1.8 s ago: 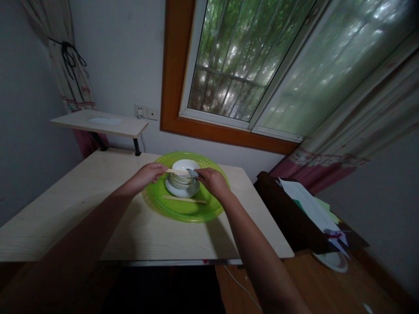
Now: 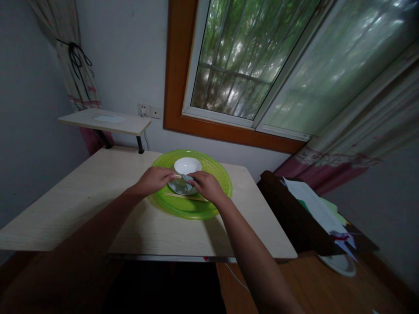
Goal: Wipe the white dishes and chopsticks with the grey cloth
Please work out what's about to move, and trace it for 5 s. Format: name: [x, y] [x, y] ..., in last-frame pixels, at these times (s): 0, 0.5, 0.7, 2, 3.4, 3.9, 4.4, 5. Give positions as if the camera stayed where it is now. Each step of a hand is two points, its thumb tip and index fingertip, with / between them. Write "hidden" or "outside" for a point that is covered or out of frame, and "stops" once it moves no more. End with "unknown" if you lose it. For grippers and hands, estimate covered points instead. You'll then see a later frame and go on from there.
grey cloth: [187, 179] [215, 179] [219, 178] [208, 180] [201, 193] [201, 193] [214, 182] [227, 179]
pair of wooden chopsticks: [187, 178] [179, 172] [172, 174] [187, 197] [185, 198] [187, 197] [188, 196] [199, 195]
green plastic basket with white dishes: [191, 184] [191, 184] [191, 184] [191, 184] [191, 184] [191, 184] [196, 183] [201, 183]
left hand: [176, 176]/[175, 179] [158, 170]/[159, 172] [156, 169]/[157, 170] [180, 186]/[182, 188] [169, 174]/[171, 174] [162, 171]/[159, 161] unknown
right hand: [190, 182]/[187, 177] [216, 179]/[214, 176] [220, 178]/[218, 174] [209, 182]/[206, 174] [202, 204]/[201, 197] [200, 199]/[204, 196] [209, 186]/[209, 180] [230, 176]/[230, 168]

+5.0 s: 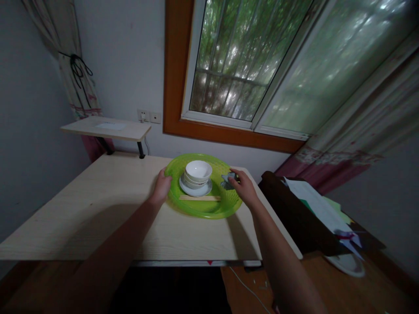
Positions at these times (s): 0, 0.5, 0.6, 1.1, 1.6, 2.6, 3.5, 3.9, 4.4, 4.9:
grey cloth: [228, 181] [241, 180] [243, 181] [240, 181] [193, 185] [182, 192] [182, 204] [170, 186] [174, 207] [152, 185]
pair of wooden chopsticks: [200, 198] [218, 195] [221, 195] [227, 193] stops
green plastic basket with white dishes: [202, 186] [220, 184] [223, 183] [229, 181] stops
left hand: [172, 177]/[170, 167] [191, 175]/[188, 166] [194, 175]/[191, 165] [199, 171]/[195, 163] [192, 188]/[187, 174] [186, 202]/[188, 194] [178, 218]/[186, 208] [171, 194]/[177, 188] [170, 220]/[178, 210] [152, 192]/[158, 186]
right hand: [231, 178]/[230, 170] [244, 178]/[245, 172] [246, 177]/[248, 172] [243, 178]/[246, 178] [199, 183]/[202, 184] [197, 211]/[191, 208] [205, 202]/[200, 207] [206, 205]/[201, 210] stops

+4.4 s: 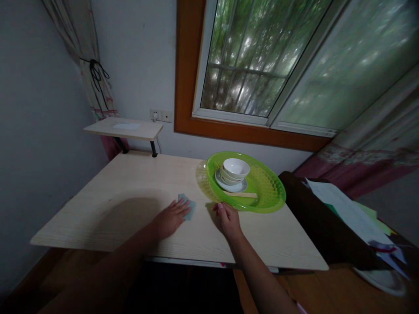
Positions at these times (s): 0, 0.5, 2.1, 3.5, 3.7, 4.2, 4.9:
grey cloth: [187, 207] [165, 183] [180, 170] [204, 187] [206, 205] [172, 196] [193, 208]
left hand: [183, 219]/[190, 209] [165, 191]/[170, 185] [185, 177]/[184, 171] [165, 196]/[168, 188] [164, 195]/[168, 188] [158, 185]/[161, 182] [159, 188]/[162, 183]
right hand: [219, 204]/[214, 211] [218, 206]/[214, 213] [217, 205]/[214, 203] [194, 197]/[198, 191] [197, 224]/[200, 212] [164, 216]/[166, 204] [187, 233]/[187, 218]

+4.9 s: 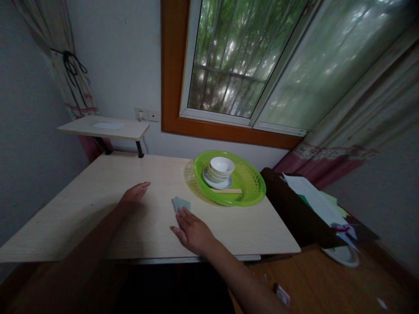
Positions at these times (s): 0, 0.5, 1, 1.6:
grey cloth: [181, 207] [186, 192] [192, 184] [148, 170]
left hand: [146, 188]/[150, 184] [152, 192]/[156, 185] [194, 203]/[199, 194] [155, 178]/[157, 174]
right hand: [175, 231]/[176, 217] [187, 209]/[184, 198] [208, 210]/[201, 210] [208, 210]/[202, 214]

